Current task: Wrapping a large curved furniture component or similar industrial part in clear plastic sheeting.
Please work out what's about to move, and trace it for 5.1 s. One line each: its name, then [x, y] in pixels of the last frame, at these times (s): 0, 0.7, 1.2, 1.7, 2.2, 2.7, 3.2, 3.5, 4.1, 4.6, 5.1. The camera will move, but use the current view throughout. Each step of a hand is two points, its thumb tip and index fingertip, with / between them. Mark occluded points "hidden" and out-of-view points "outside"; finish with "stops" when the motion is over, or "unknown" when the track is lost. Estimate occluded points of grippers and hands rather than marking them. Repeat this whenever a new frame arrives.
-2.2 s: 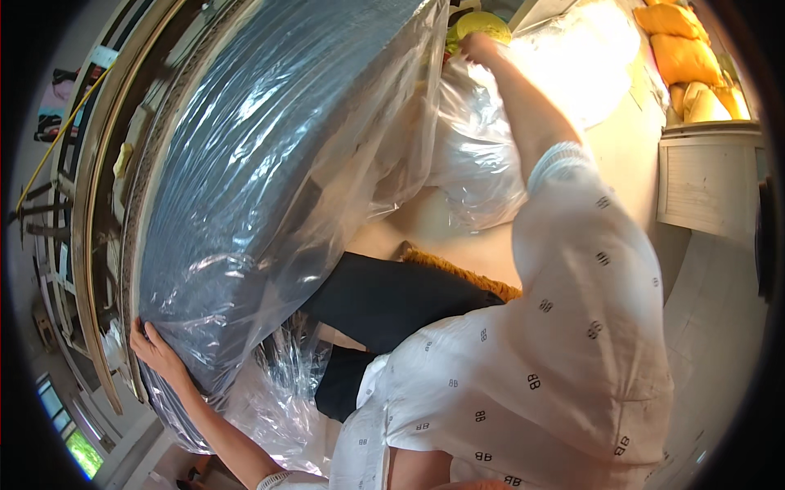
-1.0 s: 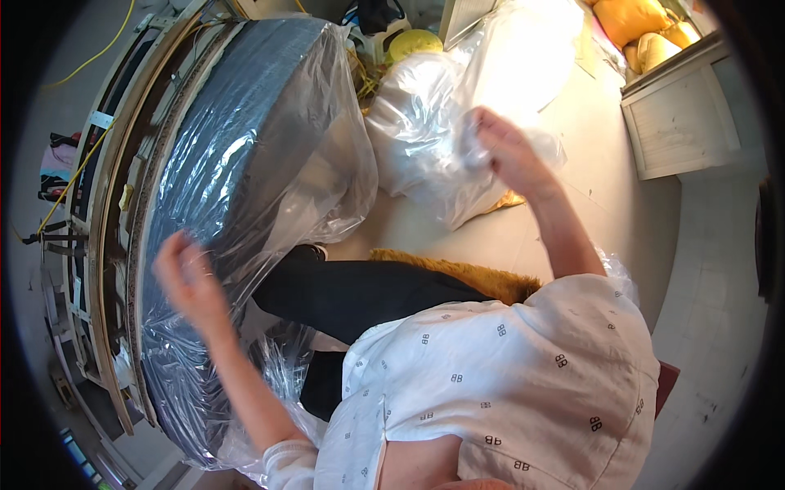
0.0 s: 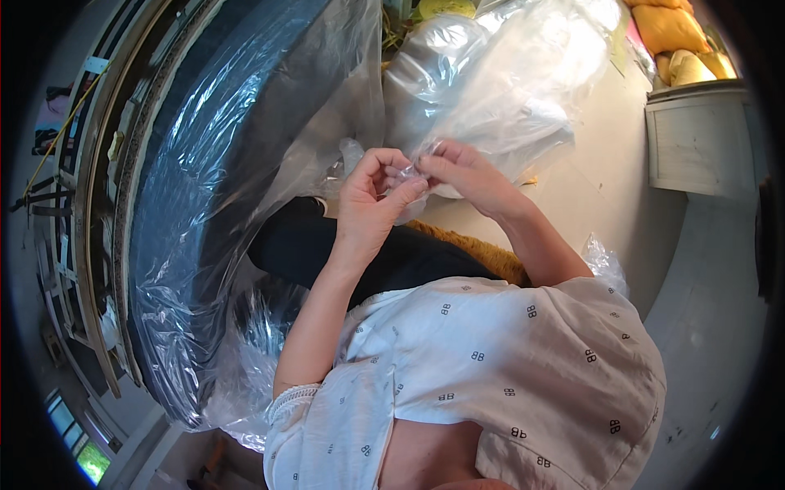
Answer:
large clear plastic sheet: [245, 184] [245, 184] [245, 184] [245, 184] [219, 295] [218, 291] [217, 316] [222, 314] [220, 325] [238, 308] [276, 278]
long clear plastic sheet: [497, 104] [472, 103] [252, 313] [281, 388] [285, 388] [285, 388] [285, 388] [285, 388] [285, 388] hidden hidden
left hand: [417, 180]/[409, 169] [403, 199]/[354, 135] outside/[140, 473] [223, 459]/[233, 452] [205, 420]/[203, 421] [175, 391]/[175, 392] [194, 417]/[196, 420] [191, 413]/[190, 414] [177, 422]/[175, 420] [166, 406]/[161, 404] [159, 403]/[157, 403]
right hand: [424, 162]/[416, 179] [447, 148]/[442, 143] [387, 230]/[364, 221] [277, 370]/[278, 361] [216, 372]/[199, 370] [204, 382]/[185, 382] [189, 372]/[182, 369] [187, 380]/[180, 369] [183, 400]/[180, 392] [239, 389]/[249, 384] [371, 163]/[380, 164]

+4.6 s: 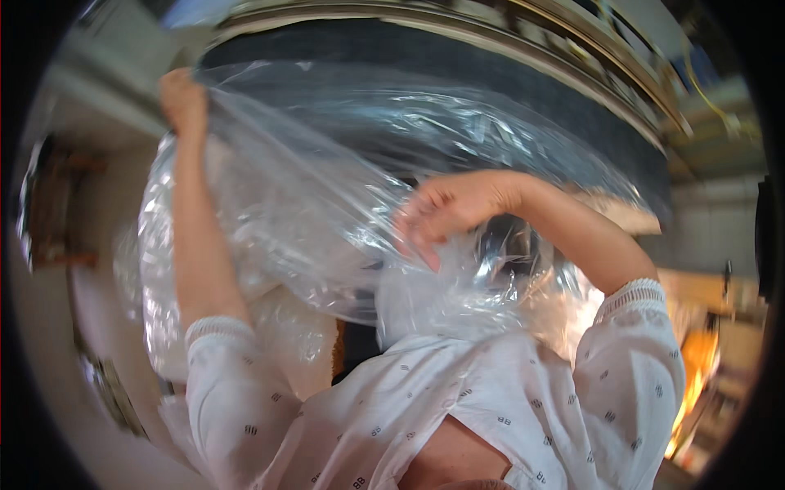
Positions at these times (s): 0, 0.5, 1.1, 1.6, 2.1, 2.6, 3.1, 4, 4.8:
large clear plastic sheet: [368, 171] [420, 211] [407, 253] [396, 230] [422, 215] [409, 227] [417, 202] [440, 155] [446, 168]
left hand: [182, 82]/[181, 73] [174, 69]/[171, 66] [166, 79]/[164, 78] [167, 73]/[163, 73] [144, 72]/[141, 72] unknown
right hand: [418, 251]/[413, 257] [596, 283]/[590, 286] [585, 366]/[587, 365] [547, 254]/[547, 241] [583, 223]/[578, 222] [572, 188]/[572, 194] [624, 155]/[620, 148] [645, 121]/[648, 126] [667, 136]/[659, 131]

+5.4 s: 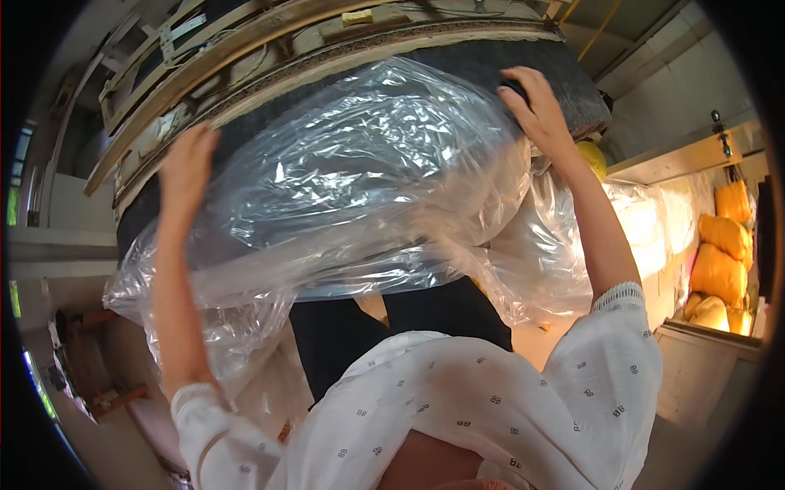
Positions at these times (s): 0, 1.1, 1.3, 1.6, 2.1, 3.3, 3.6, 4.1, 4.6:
large clear plastic sheet: [362, 184] [395, 180] [371, 186] [345, 190] [298, 213] [365, 172] [361, 171] [332, 216] [334, 208]
left hand: [207, 142]/[199, 132] [226, 222]/[217, 227] [181, 255]/[176, 260] [170, 206]/[165, 209] [179, 181]/[177, 180] [178, 193]/[176, 194] [160, 220]/[160, 219] [151, 367]/[147, 363] [157, 347]/[158, 340]
right hand: [505, 98]/[510, 83] [506, 104]/[509, 79] [472, 131]/[468, 107] [471, 94]/[472, 69] [404, 54]/[406, 44] [510, 57]/[520, 54] [462, 67]/[460, 50] [413, 91]/[405, 67] [418, 18]/[417, 20]

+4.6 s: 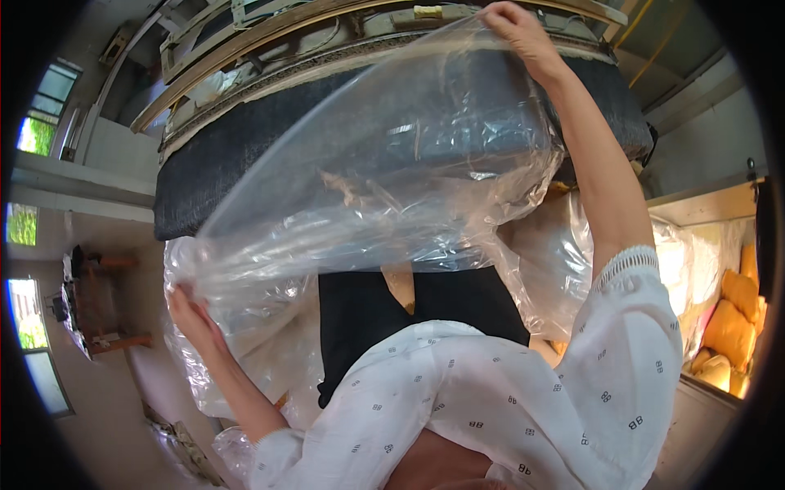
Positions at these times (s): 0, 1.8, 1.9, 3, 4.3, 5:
large clear plastic sheet: [386, 178] [384, 163] [379, 166] [280, 214] [374, 212] [290, 318]
left hand: [176, 285]/[178, 278] [337, 65]/[331, 63] [363, 55]/[357, 53] [232, 305]/[234, 302] [353, 274]/[339, 258] [93, 403]/[89, 370]
right hand: [488, 18]/[487, 20] [590, 58]/[592, 42] [566, 53]/[565, 36] [347, 265]/[339, 252] [393, 279]/[376, 264] [431, 288]/[430, 268]

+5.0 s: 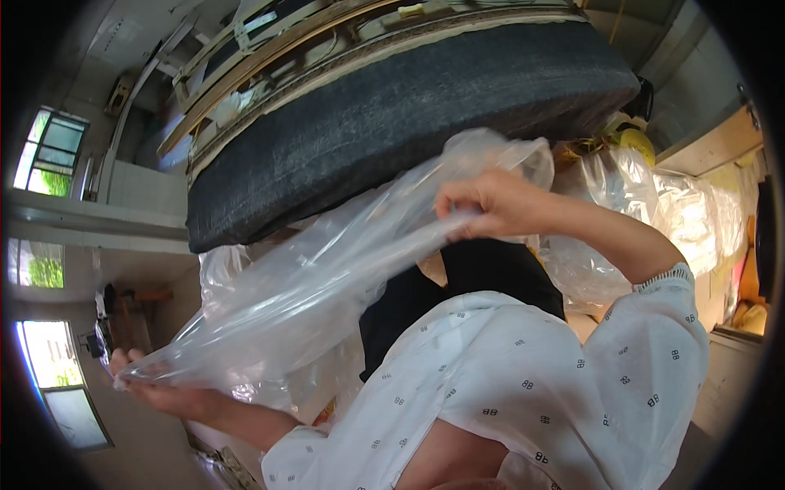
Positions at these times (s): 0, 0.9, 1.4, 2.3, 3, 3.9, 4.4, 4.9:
large clear plastic sheet: [331, 269] [550, 176] [485, 167] [387, 178] [351, 170] [390, 169] [412, 217] [424, 176]
left hand: [122, 383]/[121, 354] [185, 197]/[182, 201] [168, 231]/[162, 233] [185, 179]/[185, 181] [187, 179]/[189, 181] [188, 183]/[187, 185] [193, 181]/[191, 183] [184, 193]/[181, 197]

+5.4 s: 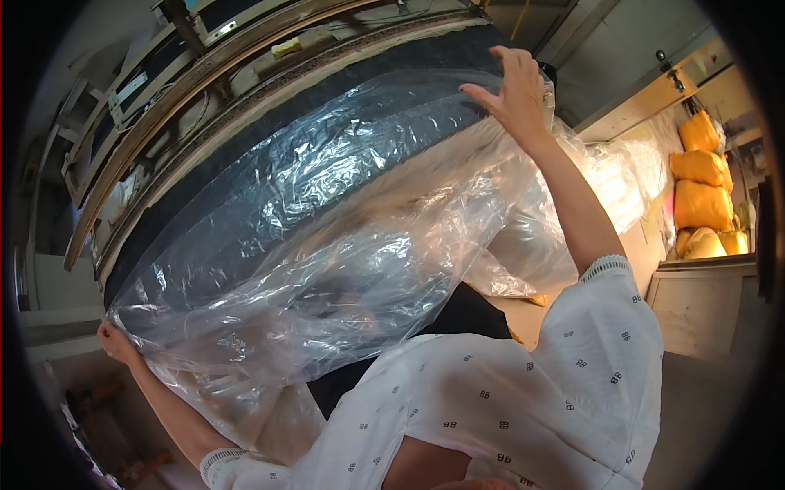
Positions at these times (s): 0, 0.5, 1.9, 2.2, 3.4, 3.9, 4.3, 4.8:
large clear plastic sheet: [337, 227] [348, 253] [286, 221] [291, 221] [345, 210] [375, 240] [359, 290] [429, 293]
left hand: [105, 321]/[104, 323] [102, 333]/[100, 336] [105, 259]/[107, 259] [102, 257]/[104, 260] [137, 193]/[129, 178] [223, 223]/[223, 220] [100, 464]/[97, 457] [115, 316]/[116, 317]
right hand: [476, 78]/[494, 61] [489, 108]/[492, 111] [470, 13]/[472, 12] [465, 10]/[476, 12] [472, 80]/[478, 85] [498, 175]/[509, 178] [501, 213]/[500, 209] [662, 189]/[664, 186]

